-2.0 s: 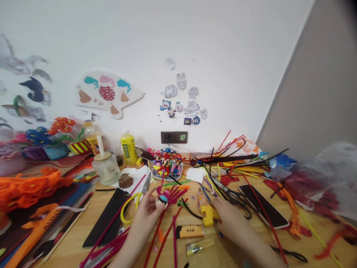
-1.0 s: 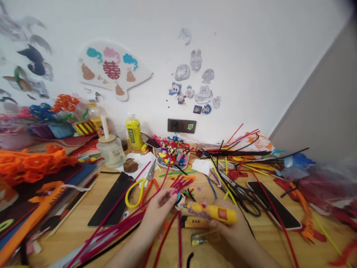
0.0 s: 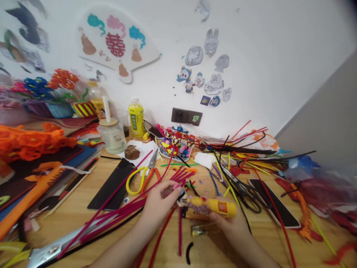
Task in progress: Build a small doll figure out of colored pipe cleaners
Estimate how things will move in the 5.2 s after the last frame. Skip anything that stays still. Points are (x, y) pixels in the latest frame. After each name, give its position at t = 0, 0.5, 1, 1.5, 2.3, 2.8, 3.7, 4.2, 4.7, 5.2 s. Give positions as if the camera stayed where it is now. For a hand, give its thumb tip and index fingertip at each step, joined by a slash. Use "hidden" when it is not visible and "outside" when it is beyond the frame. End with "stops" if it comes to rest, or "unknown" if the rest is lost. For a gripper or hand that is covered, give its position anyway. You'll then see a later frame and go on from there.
small pipe cleaner doll: (182, 195) (182, 196) (181, 196) (181, 196) (180, 196) (180, 196) (180, 193) (184, 199) (193, 210) (192, 213)
yellow hot glue gun: (212, 206) (212, 205) (214, 203) (215, 202) (216, 199) (216, 199) (215, 195) (219, 196) stops
short black pipe cleaner: (188, 252) (188, 252) (188, 252) (188, 252) (188, 252) (188, 252) (188, 252) (191, 235) (202, 211) (205, 200)
left hand: (183, 189)/(182, 189) (183, 188)/(181, 189) (182, 188)/(181, 188) (181, 187)/(181, 187) (181, 187)/(181, 187) (180, 186)/(181, 186) (180, 182)/(179, 183) (186, 188)/(186, 185) (196, 202)/(194, 197) (195, 206)/(195, 202)
right hand: (207, 212)/(205, 208) (208, 211)/(206, 203) (211, 208)/(207, 202) (212, 206)/(209, 199) (212, 203)/(211, 195) (212, 203)/(211, 196) (215, 202)/(212, 198) (194, 228)/(193, 236) (206, 212)/(198, 211) (213, 200)/(211, 206)

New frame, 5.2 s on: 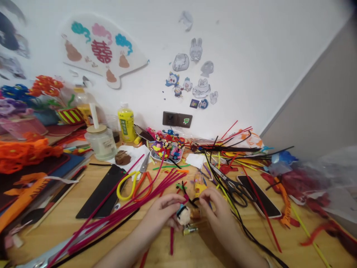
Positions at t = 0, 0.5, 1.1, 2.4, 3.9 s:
small pipe cleaner doll: (182, 214) (183, 233) (180, 233) (177, 223) (182, 206)
short black pipe cleaner: (195, 200) (189, 211) (188, 213) hidden (186, 207)
left hand: (185, 206)/(186, 203) (188, 220)/(188, 220) (190, 214)/(184, 222) (183, 208)/(181, 217) (189, 208)/(183, 201)
right hand: (202, 199)/(200, 205) (193, 210)/(189, 214) (193, 210)/(189, 215) (190, 226)/(182, 225) (190, 212)/(189, 203)

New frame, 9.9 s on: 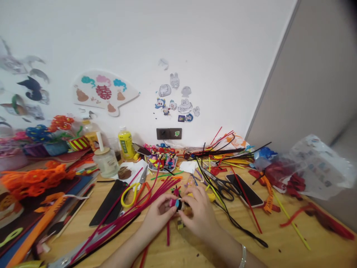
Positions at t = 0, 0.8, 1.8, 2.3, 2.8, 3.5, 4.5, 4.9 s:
small pipe cleaner doll: (177, 204) (181, 211) (176, 203) (177, 203) (178, 205) (178, 205) (179, 198) (179, 199)
left hand: (178, 208)/(177, 200) (181, 215)/(181, 207) (179, 208)/(176, 199) (178, 208)/(177, 200) (178, 210)/(179, 202) (177, 210)/(179, 203) (177, 203)/(176, 195) (174, 199)/(175, 198)
right hand: (183, 209)/(180, 203) (190, 192)/(191, 199) (184, 204)/(181, 206) (183, 206)/(180, 203) (184, 207)/(181, 204) (183, 209)/(182, 204) (183, 197)/(184, 201) (185, 197)/(183, 201)

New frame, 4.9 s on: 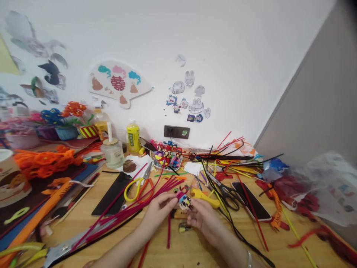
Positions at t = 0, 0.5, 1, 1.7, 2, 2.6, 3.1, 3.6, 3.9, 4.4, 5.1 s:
left hand: (179, 200)/(180, 199) (182, 207)/(182, 200) (181, 200)/(177, 206) (182, 204)/(178, 204) (181, 203)/(177, 205) (185, 212)/(178, 206) (180, 213)/(177, 206) (178, 208)/(179, 201) (178, 209)/(178, 203) (177, 209)/(178, 204) (177, 206)/(178, 197)
right hand: (191, 200)/(187, 204) (188, 204)/(187, 206) (188, 200)/(188, 206) (188, 201)/(188, 203) (188, 200)/(187, 205) (188, 203)/(185, 204) (183, 211)/(183, 199) (186, 210)/(184, 200) stops

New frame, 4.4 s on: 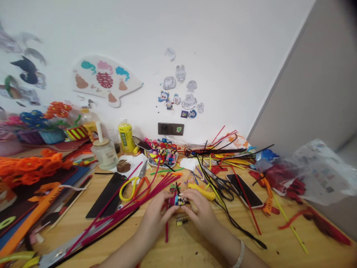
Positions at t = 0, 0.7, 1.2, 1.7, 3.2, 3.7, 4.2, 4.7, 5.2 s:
small pipe cleaner doll: (177, 200) (177, 197) (177, 197) (178, 194) (159, 183) (161, 184) (162, 185) (161, 185) (168, 189)
left hand: (174, 205)/(174, 200) (173, 201)/(173, 193) (171, 194)/(174, 187) (175, 199)/(176, 186) (161, 184)/(161, 178) (160, 183)/(161, 180) (161, 186)/(162, 179) (160, 185)/(161, 179) (167, 187)/(167, 184)
right hand: (184, 206)/(179, 198) (183, 204)/(183, 193) (183, 197)/(183, 200) (182, 202)/(181, 202) (184, 206)/(179, 207) (161, 247)/(165, 238) (179, 210)/(174, 213) (174, 182)/(173, 189) (184, 191)/(181, 195)

